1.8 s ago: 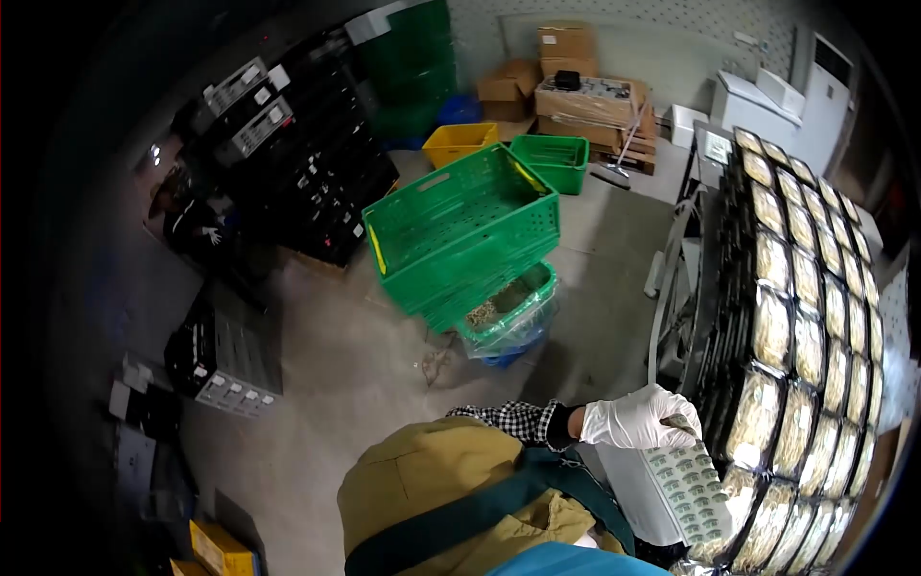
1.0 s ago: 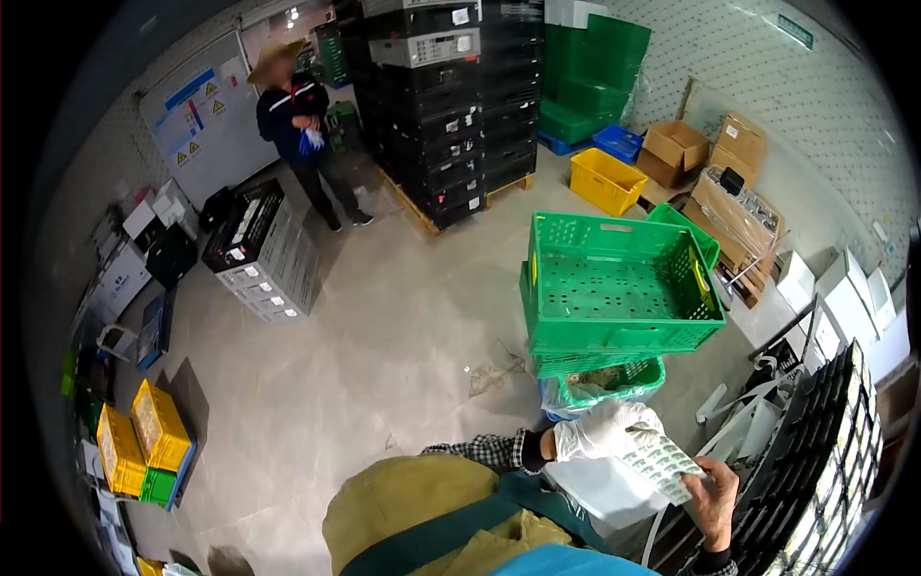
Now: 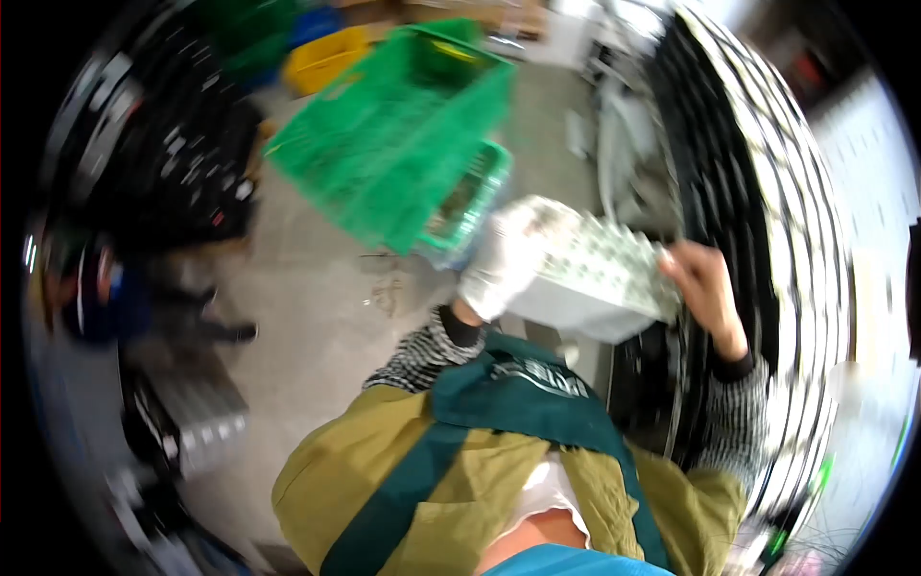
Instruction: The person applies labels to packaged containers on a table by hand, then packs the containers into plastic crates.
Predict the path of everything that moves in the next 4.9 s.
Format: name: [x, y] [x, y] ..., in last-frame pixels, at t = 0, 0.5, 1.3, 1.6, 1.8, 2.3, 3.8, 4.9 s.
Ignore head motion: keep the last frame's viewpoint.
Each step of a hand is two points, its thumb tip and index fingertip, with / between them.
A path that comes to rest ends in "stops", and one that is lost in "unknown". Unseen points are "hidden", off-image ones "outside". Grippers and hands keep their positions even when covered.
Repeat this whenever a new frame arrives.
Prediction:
white sheet of green labels: [597, 276] [729, 357] [744, 363] [746, 356] [747, 355] [743, 347] [715, 363] [750, 448]
left hand: [563, 223]/[565, 220] [720, 300]/[720, 301] [748, 300]/[745, 300] [747, 297]/[742, 296] [750, 294]/[743, 293] [747, 286]/[742, 287] [737, 316]/[725, 320] [764, 427]/[766, 425]
right hand: [663, 266]/[670, 268] [753, 352]/[761, 334] [826, 374]/[835, 383] [822, 371]/[836, 374] [818, 383]/[825, 391] [803, 387]/[806, 393] [775, 374]/[787, 378] [778, 449]/[775, 455]

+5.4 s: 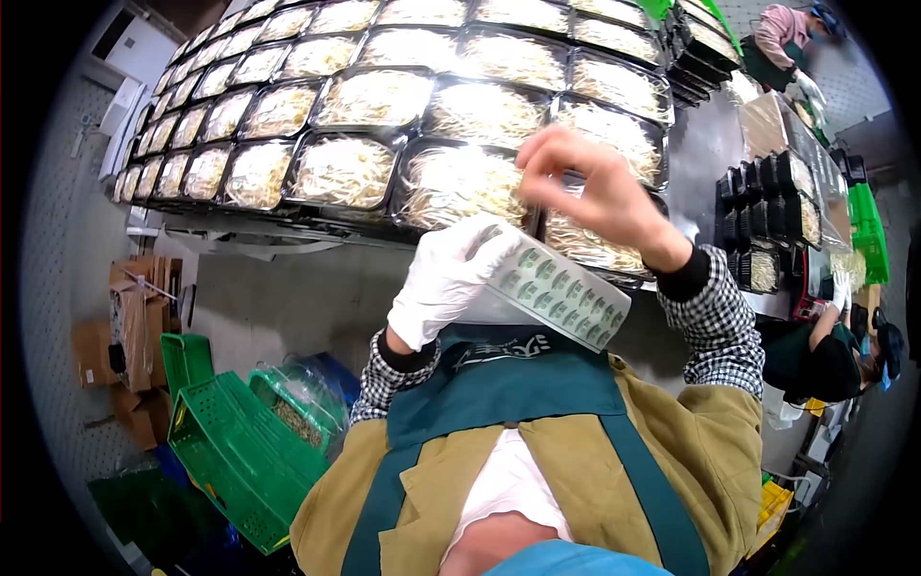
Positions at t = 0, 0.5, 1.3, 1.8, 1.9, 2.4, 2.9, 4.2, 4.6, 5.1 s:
white sheet of green labels: [547, 292] [479, 264] [412, 244] [358, 343] [362, 359] [298, 469] [309, 512] [384, 345] [378, 353] [364, 349]
left hand: [510, 245]/[507, 234] [412, 242]/[397, 195] [327, 267]/[319, 256] [311, 353]/[304, 346] [307, 355]/[302, 350] [255, 469]/[253, 465] [292, 519]/[286, 518] [314, 388]/[306, 383] [315, 404]/[309, 402] [304, 401]/[301, 402]
right hand: [541, 173]/[543, 167] [620, 83]/[627, 81] [493, 166]/[500, 157] [386, 225]/[380, 227] [373, 229]/[366, 235] [235, 250]/[219, 233] [278, 425]/[219, 444] [644, 43]/[667, 34] [604, 32]/[619, 12] [601, 2]/[608, 3]

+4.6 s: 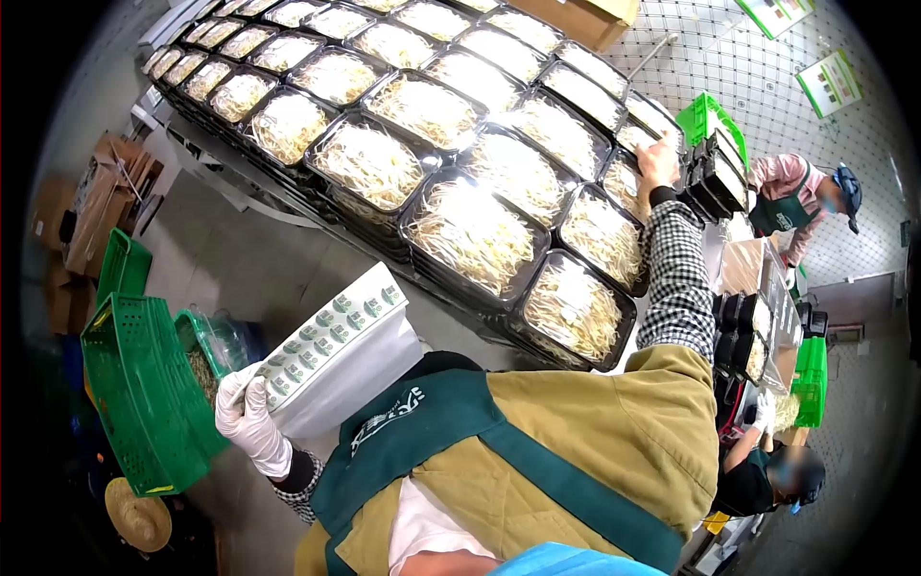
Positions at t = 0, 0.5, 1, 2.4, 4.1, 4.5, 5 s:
white sheet of green labels: [341, 350] [326, 340] [254, 348] [116, 135] hidden hidden hidden
pair of black sprout trays: hidden hidden hidden hidden [447, 211] [604, 283] [605, 278]
left hand: [261, 375]/[255, 370] [250, 368]/[246, 367] [226, 327]/[219, 322] [85, 282]/[78, 286] [177, 163]/[185, 147] [349, 115]/[346, 102] [381, 88]/[379, 84]
right hand: [645, 143]/[665, 131] [652, 114]/[658, 117] [604, 43]/[610, 41] [138, 127]/[137, 134] [364, 258]/[365, 269] [651, 300]/[658, 303] [659, 278]/[659, 284]

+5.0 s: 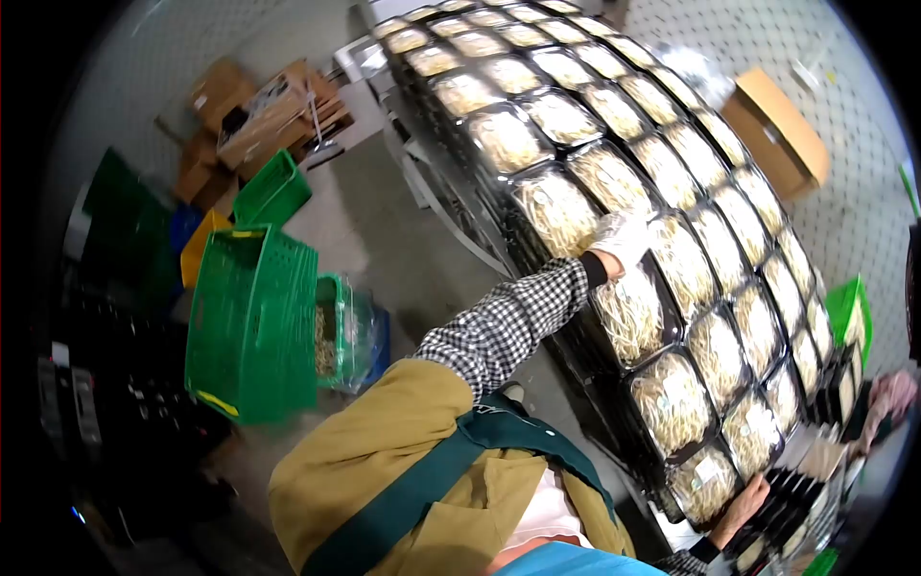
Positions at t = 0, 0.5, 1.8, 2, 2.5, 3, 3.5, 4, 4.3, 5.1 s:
pair of black sprout trays: [656, 288] [292, 228] [231, 367] [230, 369] [230, 369] [230, 369] [230, 369] [230, 369] hidden hidden
pair of black sprout trays: [727, 458] [783, 306] [237, 320] stops
pair of black sprout trays: [581, 197] [581, 197] [581, 197] [581, 197] [581, 197] [590, 214] [196, 303] [207, 414] [205, 363] [231, 374]
pair of black sprout trays: [695, 379] [695, 379] [695, 379] [695, 379] [692, 387] [703, 378] [429, 223] [249, 260] [246, 274] [246, 274]
left hand: [655, 227]/[650, 217] [340, 133]/[328, 137] [259, 341]/[264, 344] [245, 319]/[252, 326] [573, 174]/[568, 160] [595, 171]/[594, 174] [203, 286]/[198, 286] [182, 432]/[184, 435] [188, 392]/[193, 396] [256, 389]/[258, 392]
right hand: [761, 475]/[758, 478] [837, 303]/[846, 296] [249, 288]/[246, 279] [355, 281]/[352, 262] [730, 414]/[726, 418] [743, 404]/[744, 405] [402, 186]/[421, 185] [225, 240]/[226, 233] [208, 333]/[205, 335] [272, 310]/[274, 311]

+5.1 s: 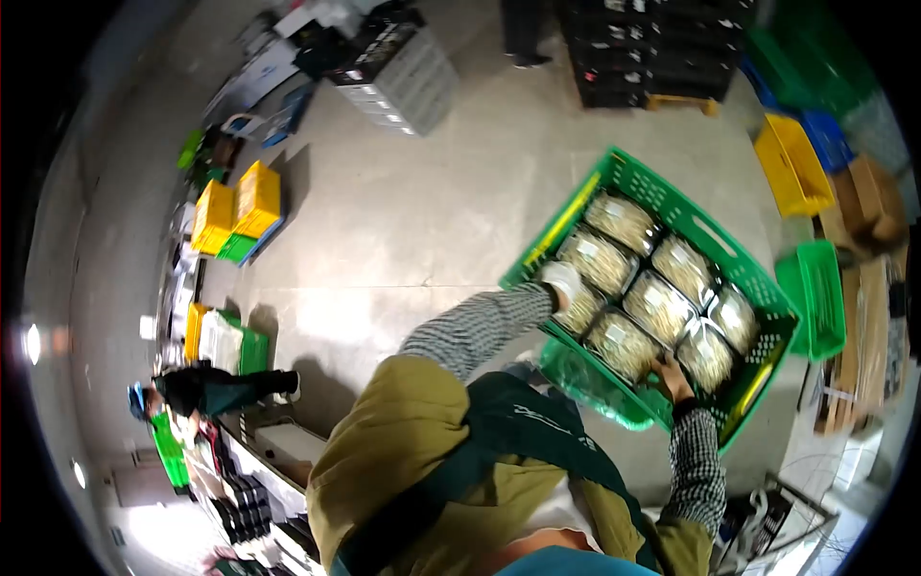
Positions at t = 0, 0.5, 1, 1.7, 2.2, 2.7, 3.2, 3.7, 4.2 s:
pair of black sprout trays: hidden hidden hidden outside outside outside [615, 237] stops
pair of black sprout trays: hidden hidden hidden outside outside outside [695, 427] [676, 357] [600, 323]
left hand: [566, 286]/[564, 282] [620, 313]/[619, 306] outside outside outside outside [594, 196]/[591, 187] [600, 195]/[598, 198] [558, 299]/[579, 282]
right hand: [648, 366]/[649, 359] [627, 380]/[647, 371] outside outside outside outside [731, 458]/[741, 455] [707, 332]/[705, 345] [626, 303]/[632, 295]

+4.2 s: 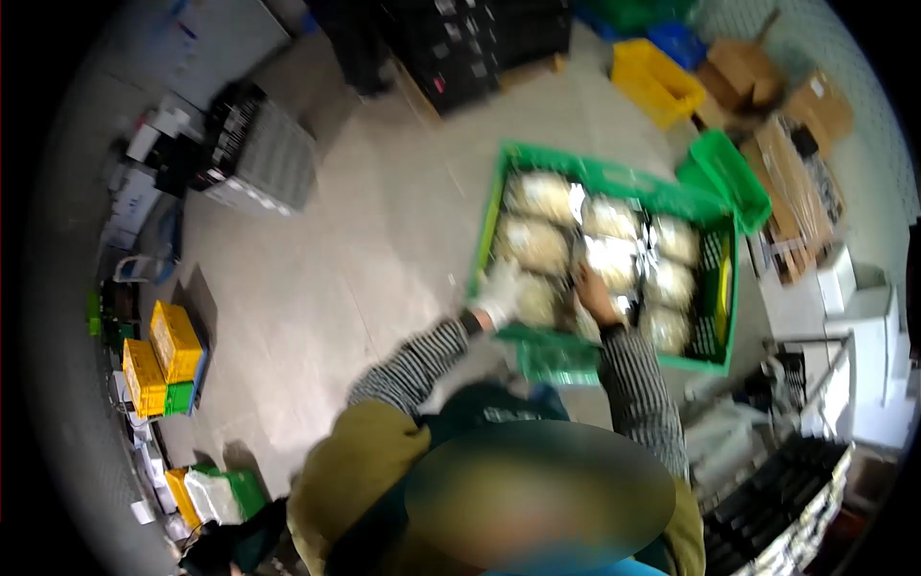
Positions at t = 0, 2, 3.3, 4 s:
pair of black sprout trays: hidden outside [630, 232] [673, 364]
pair of black sprout trays: hidden outside [706, 252] [723, 379]
left hand: [519, 306]/[531, 281] outside [621, 290]/[627, 245] [734, 438]/[761, 425]
right hand: [579, 277]/[579, 267] outside [713, 273]/[721, 264] outside

